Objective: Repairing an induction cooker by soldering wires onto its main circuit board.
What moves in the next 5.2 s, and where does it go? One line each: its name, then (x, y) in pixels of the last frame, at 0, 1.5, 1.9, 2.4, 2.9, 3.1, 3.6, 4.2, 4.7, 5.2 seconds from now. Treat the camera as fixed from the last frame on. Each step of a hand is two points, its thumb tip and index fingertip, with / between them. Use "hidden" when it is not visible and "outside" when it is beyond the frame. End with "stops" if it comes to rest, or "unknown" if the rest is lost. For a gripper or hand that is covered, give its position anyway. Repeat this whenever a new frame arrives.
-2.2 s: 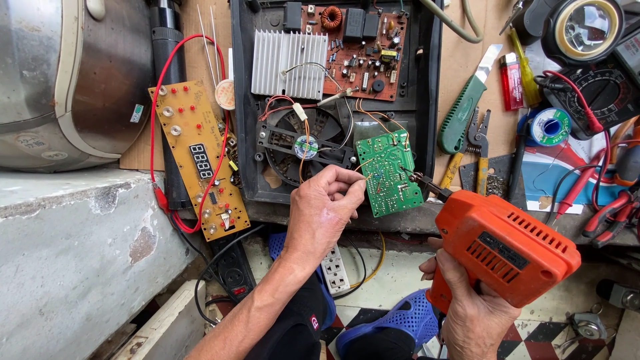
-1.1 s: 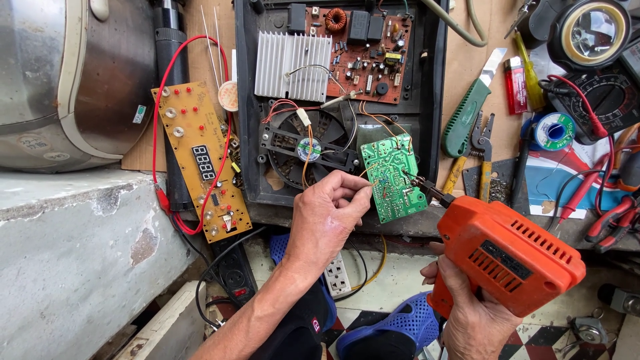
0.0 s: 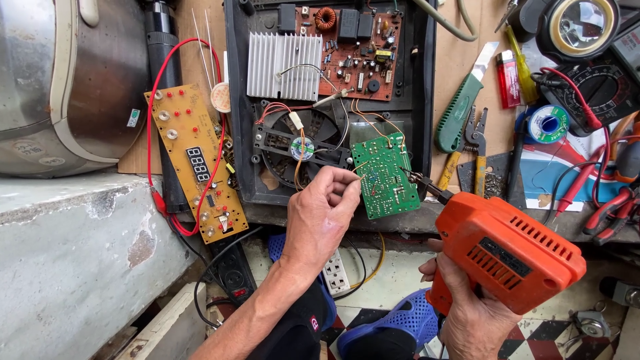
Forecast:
orange wire pair with white connector: (298, 167) (295, 167) (288, 168) (286, 170) (286, 170) (286, 170) (278, 175) (278, 175) (278, 175) (280, 163)
left hand: (356, 186)/(356, 187) (364, 175)/(367, 175) (359, 184)/(360, 183) (363, 177)/(361, 181) (362, 177)/(361, 179) (364, 182)/(362, 174) (372, 205)/(364, 173) (383, 220)/(375, 176) (350, 206)/(353, 167) (350, 183)/(349, 179)
right hand: (442, 250)/(507, 218) (453, 249)/(489, 224) (445, 250)/(485, 220) (438, 247)/(469, 220) (439, 247)/(474, 220) (438, 247)/(472, 219) (441, 247)/(476, 220) (441, 248)/(473, 223) (439, 245)/(526, 219) (436, 246)/(472, 217)

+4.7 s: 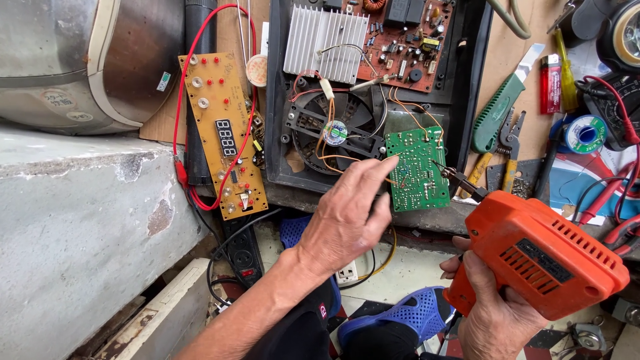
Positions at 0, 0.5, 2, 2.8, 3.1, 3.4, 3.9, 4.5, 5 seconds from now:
orange soldering gun: (540, 256) (529, 253) (520, 251) (530, 237) (530, 237) (541, 234) (536, 234) (539, 238) (512, 230)
orange wire pair with white connector: (320, 150) (323, 144) (330, 141) (328, 137) (331, 120) (329, 115) (329, 109) stops
left hand: (383, 197)/(393, 157) (384, 173)/(383, 170) (393, 176)/(395, 178) (391, 173)/(390, 177) (391, 162)/(384, 163) (394, 160)/(384, 160) (393, 153)/(385, 149) (394, 145)/(390, 142) (397, 150)/(389, 146)
right hand: (470, 245)/(567, 227) (468, 246)/(508, 220) (461, 250)/(502, 218) (471, 246)/(498, 221) (471, 246)/(498, 222) (477, 245)/(497, 229) (476, 246)/(499, 221) (476, 249)/(500, 226) (471, 239)/(475, 207)

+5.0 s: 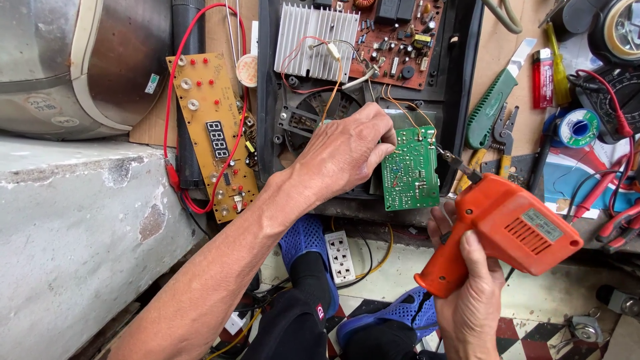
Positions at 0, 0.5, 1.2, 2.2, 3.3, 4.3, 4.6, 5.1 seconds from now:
orange soldering gun: (508, 225) (528, 214) (517, 205) (574, 330) (530, 283) (498, 254) (498, 254) (487, 254)
green circuit board: (410, 168) (421, 167) (405, 170) (396, 173) stops
orange wire pair with white connector: (326, 108) (330, 105) (315, 127) (301, 191) (309, 146) (309, 132) stops
left hand: (392, 147)/(384, 144) (400, 143)/(394, 140) (376, 153)/(375, 155) (335, 228)/(334, 222) (366, 190)/(364, 174) (365, 168)/(363, 165) stops
right hand: (467, 235)/(471, 203) (494, 227)/(484, 199) (485, 221)/(481, 186) (519, 336)/(526, 304) (478, 294)/(486, 267) (445, 270)/(449, 250) (447, 270)/(449, 250) (439, 269)/(448, 245)

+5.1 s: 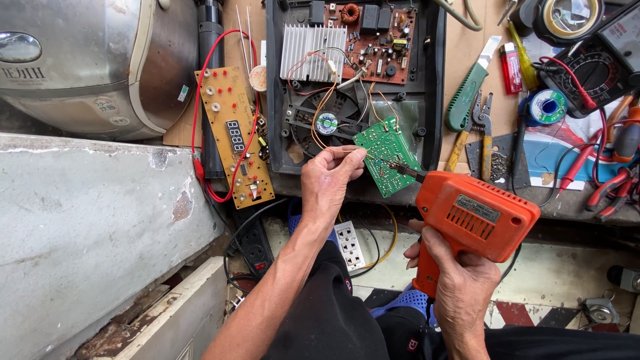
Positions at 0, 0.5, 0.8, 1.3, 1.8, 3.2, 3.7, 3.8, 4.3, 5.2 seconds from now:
orange soldering gun: (472, 215) (469, 215) (468, 215) (473, 217) (475, 218) (466, 217) (462, 216) (459, 215) (457, 214) (476, 218)
right hand: (431, 231)/(439, 213) (429, 231)/(433, 218) (428, 231)/(432, 219) (430, 228)/(445, 211) (435, 228)/(446, 218) (422, 232)/(436, 217) (420, 232)/(431, 220) (419, 232)/(432, 218) (416, 231)/(431, 218) (430, 229)/(449, 212)

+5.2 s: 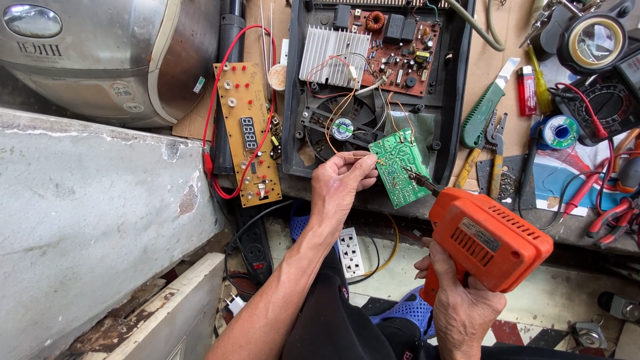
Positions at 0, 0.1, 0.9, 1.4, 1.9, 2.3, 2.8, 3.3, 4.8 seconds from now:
orange soldering gun: (485, 238) (488, 240) (508, 248) (516, 250) (511, 252) (511, 256) stops
green circuit board: (401, 168) (402, 169) (407, 170) (412, 174) (410, 172) (415, 174) stops
orange wire pair with white connector: (328, 130) (327, 130) (332, 128) (335, 134) (336, 138) (341, 136) stops
left hand: (374, 157)/(371, 155) (374, 159)/(372, 156) (377, 159)/(373, 158) (379, 166)/(376, 165) (381, 167)/(377, 166) (388, 168)/(385, 166) (387, 169)/(382, 166) (386, 169)/(382, 166) (395, 168)/(393, 166)
right hand: (438, 245)/(457, 230) (439, 247)/(459, 231) (457, 248)/(495, 228) (465, 244)/(508, 230) (461, 246)/(500, 228) (460, 253)/(507, 234) (462, 253)/(499, 233) (463, 253)/(491, 237) (459, 250)/(498, 234)

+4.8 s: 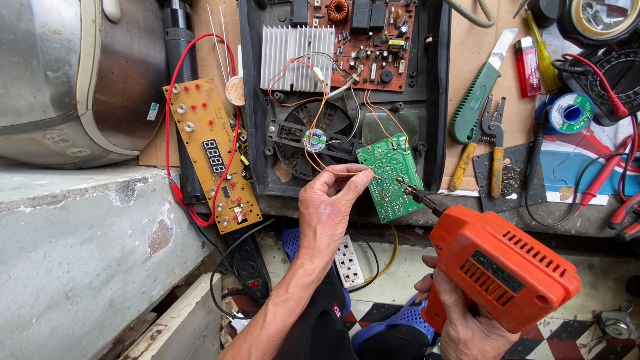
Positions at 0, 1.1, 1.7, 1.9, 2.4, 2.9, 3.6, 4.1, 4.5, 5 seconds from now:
orange soldering gun: (499, 266) (511, 263) (520, 271) (527, 270) (532, 273) (533, 272) (533, 273) (528, 272) (527, 269) (502, 250)
orange wire pair with white connector: (307, 145) (310, 146) (314, 147) (306, 143) (304, 145) (307, 145) (308, 147) (296, 144) (298, 135) (313, 128)
left hand: (369, 175)/(367, 171) (370, 174)/(369, 172) (382, 189)/(373, 184) (384, 177)/(370, 176) (377, 174)/(369, 178) (367, 168)/(357, 173) (370, 170)/(359, 177) (349, 175)/(356, 170) (352, 171)/(362, 161) (374, 161)/(378, 159)
right hand: (444, 263)/(490, 239) (452, 267)/(488, 235) (460, 276)/(501, 244) (468, 278)/(501, 247) (472, 279)/(502, 250) (474, 279)/(508, 248) (471, 277)/(494, 250) (469, 280)/(497, 249) (467, 277)/(492, 247) (449, 261)/(457, 243)

